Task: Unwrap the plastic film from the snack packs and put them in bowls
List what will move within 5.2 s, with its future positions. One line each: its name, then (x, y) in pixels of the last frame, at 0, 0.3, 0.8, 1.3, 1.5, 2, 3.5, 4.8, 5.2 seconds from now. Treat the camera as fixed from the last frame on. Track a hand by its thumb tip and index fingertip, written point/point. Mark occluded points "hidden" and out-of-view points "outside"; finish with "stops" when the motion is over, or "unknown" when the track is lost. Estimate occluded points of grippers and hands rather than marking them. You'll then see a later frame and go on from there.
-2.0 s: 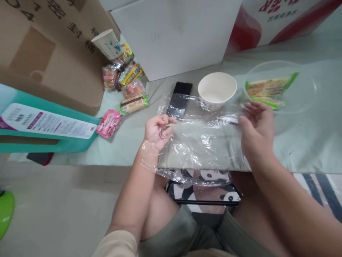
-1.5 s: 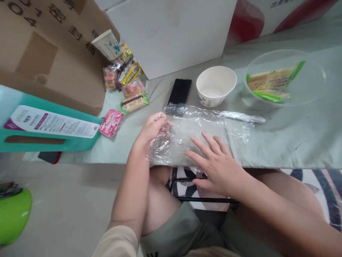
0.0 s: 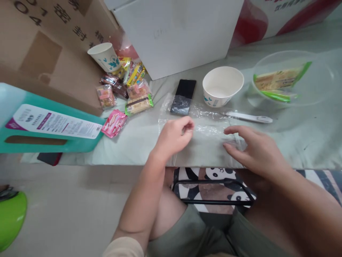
clear plastic film: (206, 128) (216, 130) (201, 122) (193, 124) (193, 125) (197, 130) (200, 138) (212, 150) (207, 170)
left hand: (187, 130)/(192, 130) (175, 138)/(184, 134) (157, 110)/(151, 104) (158, 110)/(151, 104) (162, 112)/(156, 106) (163, 119)/(161, 113) (180, 133)/(177, 135) (198, 132)/(203, 131) (214, 147)/(219, 126)
right hand: (225, 144)/(223, 135) (240, 127)/(245, 130) (229, 127)/(230, 118) (228, 128)/(224, 127) (228, 130)/(225, 136) (232, 132)/(235, 128) (215, 149)/(211, 137) (205, 171)/(205, 180) (203, 172)/(198, 181)

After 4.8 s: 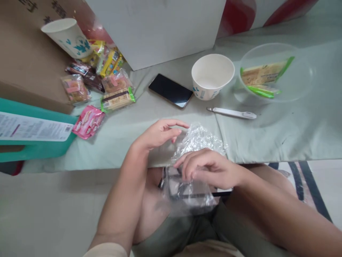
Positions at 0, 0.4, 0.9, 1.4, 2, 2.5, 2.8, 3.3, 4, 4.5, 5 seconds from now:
clear plastic film: (197, 151) (193, 172) (195, 152) (195, 131) (204, 125) (202, 128) (200, 125) (200, 129) (198, 132) (193, 130) (181, 167)
left hand: (183, 132)/(189, 130) (200, 146)/(205, 124) (190, 136)/(200, 125) (179, 110)/(178, 107) (196, 127)/(195, 129) (192, 119)/(188, 123) (191, 120)/(186, 127) (196, 137)/(195, 126) (186, 124)/(184, 129) (181, 119)/(180, 121) (180, 115)/(178, 121)
right hand: (189, 177)/(189, 186) (188, 175)/(183, 186) (189, 171)/(181, 179) (205, 140)/(200, 142) (213, 131)/(214, 133) (213, 126)/(216, 119) (214, 128)/(216, 120) (214, 127)/(215, 130) (212, 131)/(207, 127) (189, 162)/(184, 139) (195, 189)/(195, 193)

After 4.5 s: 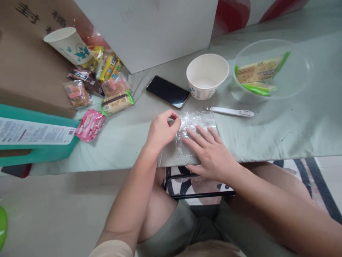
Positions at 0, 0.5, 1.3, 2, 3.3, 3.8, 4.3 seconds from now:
clear plastic film: (191, 130) (179, 166) (194, 115) (199, 131) (197, 125) (202, 115) (208, 85)
left hand: (179, 119)/(178, 121) (178, 115)/(176, 121) (193, 122)/(187, 121) (179, 117)/(181, 125) (199, 129)/(201, 127) (204, 119)/(197, 113) (204, 83)/(183, 91)
right hand: (188, 162)/(182, 139) (193, 188)/(193, 192) (209, 125)/(202, 122) (220, 120)/(215, 127) (198, 129)/(194, 129) (206, 112)/(209, 113) (223, 96)/(218, 103)

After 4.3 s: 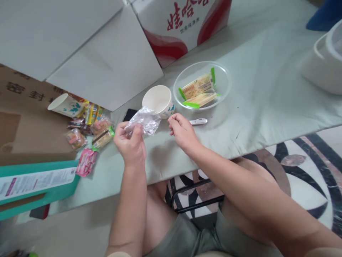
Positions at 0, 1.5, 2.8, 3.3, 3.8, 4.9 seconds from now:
clear plastic film: (144, 121) hidden (159, 111) stops
green-edged snack pack: (103, 138) (103, 138) (100, 141) (131, 138) hidden (138, 139)
white utility knife: (197, 121) (197, 121) (197, 121) (197, 121) (197, 121) (141, 141)
left hand: (140, 122)/(131, 129) (130, 133)/(125, 143) (108, 139)/(111, 135) (127, 139)/(122, 136) unknown
right hand: (169, 120)/(169, 125) (165, 133)/(175, 141) (145, 162)/(156, 168) (147, 158)/(153, 163) (155, 151)/(160, 155) (148, 147)/(150, 146)

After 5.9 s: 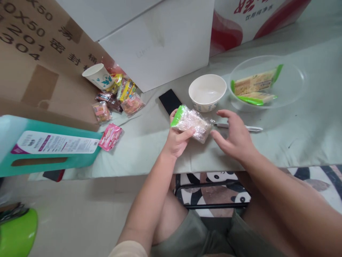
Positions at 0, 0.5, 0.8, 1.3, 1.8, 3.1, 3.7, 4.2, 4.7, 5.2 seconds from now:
green-edged snack pack: (191, 124) (202, 131) (197, 133) (193, 136) (191, 130) (192, 129) (192, 130) (190, 131) (190, 131) (189, 134)
clear plastic film: (193, 125) (201, 128) (194, 132) (184, 135) (184, 131) (189, 130) (189, 130) (188, 132) (191, 135) (187, 138)
left hand: (198, 130)/(182, 108) (202, 135)/(192, 123) (182, 125)/(179, 128) (162, 132)/(160, 133) (156, 130)/(154, 132) (171, 130)/(172, 129) (168, 124)/(170, 126) (169, 128)/(173, 129) (176, 135)/(178, 132) (174, 136)/(178, 137)
right hand: (213, 131)/(216, 114) (207, 134)/(207, 124) (210, 133)/(207, 130) (217, 127)/(209, 128) (233, 122)/(228, 123) (211, 125)/(211, 113) (219, 117)/(215, 117) (223, 119)/(217, 120) (200, 144)/(199, 137) (200, 145)/(197, 146)

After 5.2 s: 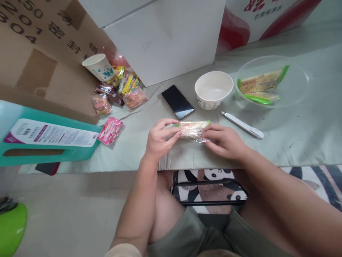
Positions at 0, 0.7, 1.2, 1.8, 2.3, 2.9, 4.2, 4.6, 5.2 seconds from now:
green-edged snack pack: (192, 131) (193, 132) (193, 132) (193, 132) (185, 137) (219, 109) (271, 86) stops
clear plastic film: (191, 133) (189, 145) (187, 146) (184, 146) (183, 152) (189, 134) (192, 138) (191, 131) (192, 131)
left hand: (179, 131)/(182, 132) (170, 149)/(168, 145) (156, 119)/(160, 125) (160, 118)/(160, 127) (173, 135)/(169, 142) (163, 126)/(161, 132) (156, 120)/(159, 136) (171, 124)/(165, 116) (162, 120)/(146, 126)
right hand: (205, 141)/(200, 142) (211, 145)/(211, 150) (211, 144)/(210, 147) (208, 147)/(208, 152) (188, 145)/(176, 131) (218, 107)/(216, 99) (214, 129)/(210, 122) (220, 125)/(215, 126) (226, 125)/(221, 123)

